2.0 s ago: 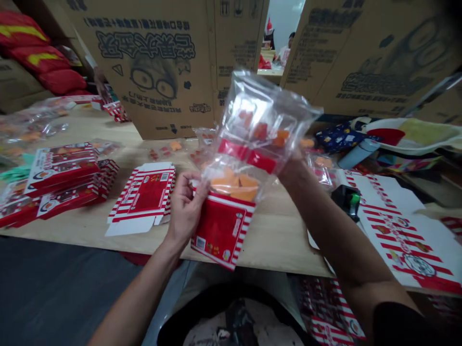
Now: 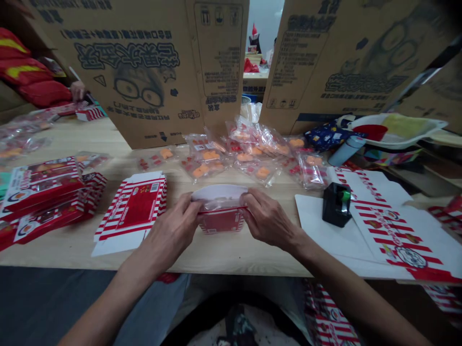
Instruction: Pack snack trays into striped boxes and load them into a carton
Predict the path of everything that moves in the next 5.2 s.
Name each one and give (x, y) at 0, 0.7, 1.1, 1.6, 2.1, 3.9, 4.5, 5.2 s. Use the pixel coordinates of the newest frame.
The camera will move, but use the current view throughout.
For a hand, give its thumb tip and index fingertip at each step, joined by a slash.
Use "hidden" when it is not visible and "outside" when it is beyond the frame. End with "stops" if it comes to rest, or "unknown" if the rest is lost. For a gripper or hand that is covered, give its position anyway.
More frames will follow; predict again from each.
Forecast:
red and white striped snack box: (221, 213) (222, 216) (221, 217) (217, 220) (219, 227) (262, 209) (261, 213) (254, 215)
left hand: (200, 216)/(203, 208) (202, 209)/(198, 202) (200, 208)/(209, 202) (207, 220)/(209, 212) (198, 213)/(207, 211) (254, 198)/(265, 191) (256, 205)/(257, 200) (250, 216)/(251, 205)
right hand: (246, 209)/(241, 207) (248, 212)/(239, 211) (242, 207)/(232, 203) (243, 215)/(229, 209) (241, 213)/(236, 220) (343, 201)/(341, 206) (351, 234)/(359, 241) (260, 212)/(261, 187)

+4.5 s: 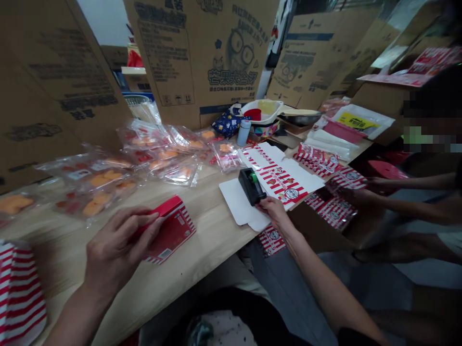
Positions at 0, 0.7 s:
red and white striped snack box: (167, 231) (155, 240)
left hand: (157, 226)/(158, 220) (150, 245)/(140, 234)
right hand: (258, 201)/(263, 203) (156, 235)/(164, 202)

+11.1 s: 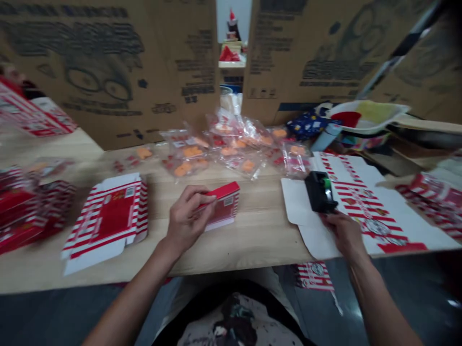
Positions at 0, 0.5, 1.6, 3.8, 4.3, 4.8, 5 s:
red and white striped snack box: (221, 206) (206, 211) (199, 210) (220, 264) (221, 268) (209, 259) (204, 268)
clear wrapped snack tray: (243, 165) (243, 165) (242, 165) (227, 191) (230, 203) (219, 213) (216, 209)
left hand: (211, 205)/(214, 203) (203, 211)/(197, 200) (176, 210)/(164, 207) (202, 212)/(205, 220) (193, 221)/(197, 226) (178, 224)/(190, 231) (180, 225)/(191, 223)
right hand: (326, 215)/(332, 217) (212, 201)/(209, 181) (251, 185)/(247, 178) (238, 207)/(240, 207) (232, 182)/(224, 168) (227, 217)/(221, 209) (223, 206)/(219, 204)

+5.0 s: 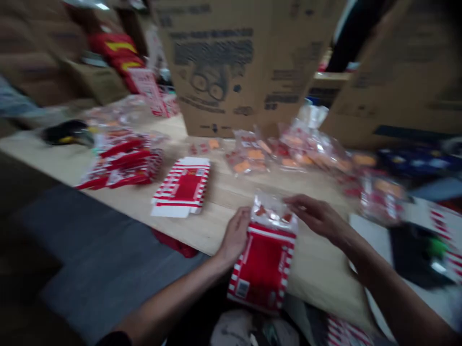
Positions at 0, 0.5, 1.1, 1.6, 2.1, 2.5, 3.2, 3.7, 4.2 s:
red and white striped snack box: (263, 264) (274, 264) (275, 270) (270, 264) (276, 261) (285, 207) (286, 203) stops
clear wrapped snack tray: (274, 214) (281, 220) (278, 226) (273, 227) (278, 237) (285, 205) (288, 194) hidden hidden
left hand: (251, 214)/(256, 217) (259, 212)/(259, 206) (272, 229)/(272, 224) (255, 219)/(258, 223) (262, 238)/(260, 235) (265, 207)/(269, 200) (264, 187)/(261, 177) (271, 179)/(268, 173) (283, 189)/(277, 183)
right hand: (295, 216)/(287, 211) (306, 228)/(295, 227) (295, 239)/(294, 243) (298, 244)/(290, 233) (309, 245)/(305, 247) (318, 216)/(308, 214) (315, 209)/(327, 193) (316, 194)/(315, 182) (316, 207)/(302, 186)

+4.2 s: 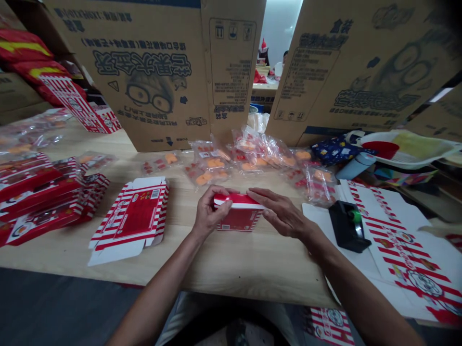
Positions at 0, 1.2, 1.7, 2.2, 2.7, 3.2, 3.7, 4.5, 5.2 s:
red and white striped snack box: (238, 211) (239, 217) (238, 217) (238, 217) (238, 217) (237, 218) (237, 218) (241, 218) (243, 197)
left hand: (231, 202)/(227, 197) (230, 201)/(227, 184) (228, 202)/(233, 195) (231, 203)/(229, 189) (230, 197)/(239, 188) (228, 203)/(232, 193) (218, 206)/(227, 195) (229, 207)/(235, 203) (224, 227)/(230, 223)
right hand: (262, 212)/(248, 195) (260, 209)/(247, 196) (255, 205)/(244, 193) (255, 209)/(242, 199) (254, 205)/(240, 197) (253, 207)/(241, 199) (256, 207)/(245, 198) (260, 209)/(246, 201) (268, 230)/(252, 224)

